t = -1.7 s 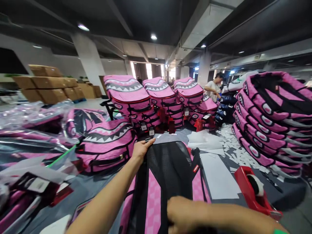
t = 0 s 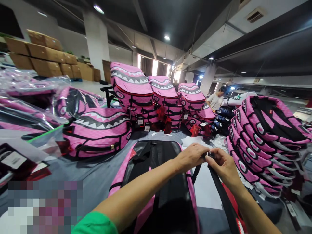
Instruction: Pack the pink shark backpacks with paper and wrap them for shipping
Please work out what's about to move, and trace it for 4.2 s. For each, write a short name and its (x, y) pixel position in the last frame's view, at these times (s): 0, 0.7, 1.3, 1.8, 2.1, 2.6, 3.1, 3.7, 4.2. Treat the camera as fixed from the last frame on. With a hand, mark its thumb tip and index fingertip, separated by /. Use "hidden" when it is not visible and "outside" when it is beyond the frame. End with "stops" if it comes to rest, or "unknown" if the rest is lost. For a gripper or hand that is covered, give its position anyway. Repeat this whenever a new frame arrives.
pink shark backpack: (156, 189) (156, 191) (155, 185) (152, 217) (154, 207) (154, 198) (153, 189) (150, 190) (152, 185)
left hand: (209, 159)/(211, 154) (180, 193)/(175, 205) (152, 152)/(149, 145) (147, 166)/(146, 163) (151, 156)/(149, 153) (163, 173)/(159, 163) (158, 164)/(158, 158) (157, 167)/(159, 168) (158, 231)/(157, 233)
right hand: (207, 157)/(209, 156) (167, 151)/(168, 145) (163, 154)/(166, 146) (164, 167)/(164, 161) (159, 158)/(164, 153) (162, 155)/(165, 151) (169, 150)/(171, 146) (146, 193)/(147, 186) (154, 183)/(148, 182)

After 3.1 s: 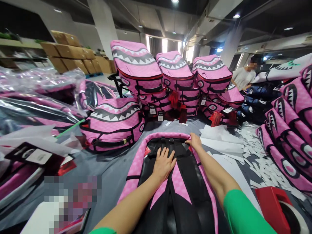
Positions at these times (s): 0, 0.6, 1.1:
pink shark backpack: (171, 185) (167, 192) (169, 187)
left hand: (175, 159)/(174, 152) (173, 167)/(176, 167) outside
right hand: (186, 142)/(188, 137) (163, 194)/(164, 186) (171, 186)/(164, 184)

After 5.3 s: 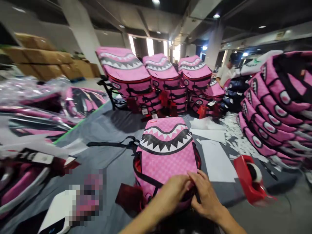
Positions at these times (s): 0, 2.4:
pink shark backpack: (166, 159) (165, 192)
left hand: (186, 182)/(190, 184) (146, 146)/(148, 147)
right hand: (195, 196)/(187, 179) (196, 158)/(194, 157)

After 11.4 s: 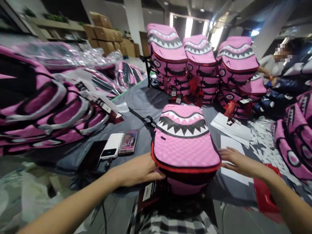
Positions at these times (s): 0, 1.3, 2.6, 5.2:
right hand: (217, 161)/(214, 161) (160, 130)/(152, 126) (209, 182)/(208, 174) (183, 199)/(182, 204)

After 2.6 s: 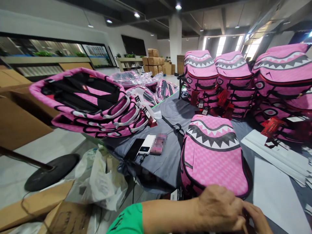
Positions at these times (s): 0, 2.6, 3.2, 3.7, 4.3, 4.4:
pink shark backpack: (214, 159) (213, 161) (206, 156) (208, 156) stops
white tissue paper sheet: (278, 195) (278, 195) (278, 195) (276, 193) (309, 220) (301, 221)
left hand: (245, 214)/(233, 204) (230, 233)/(227, 229) (205, 208)/(205, 202) unknown
right hand: (237, 212)/(236, 202) (203, 221)/(201, 227) (230, 203)/(231, 191) (263, 198)/(267, 205) outside unknown

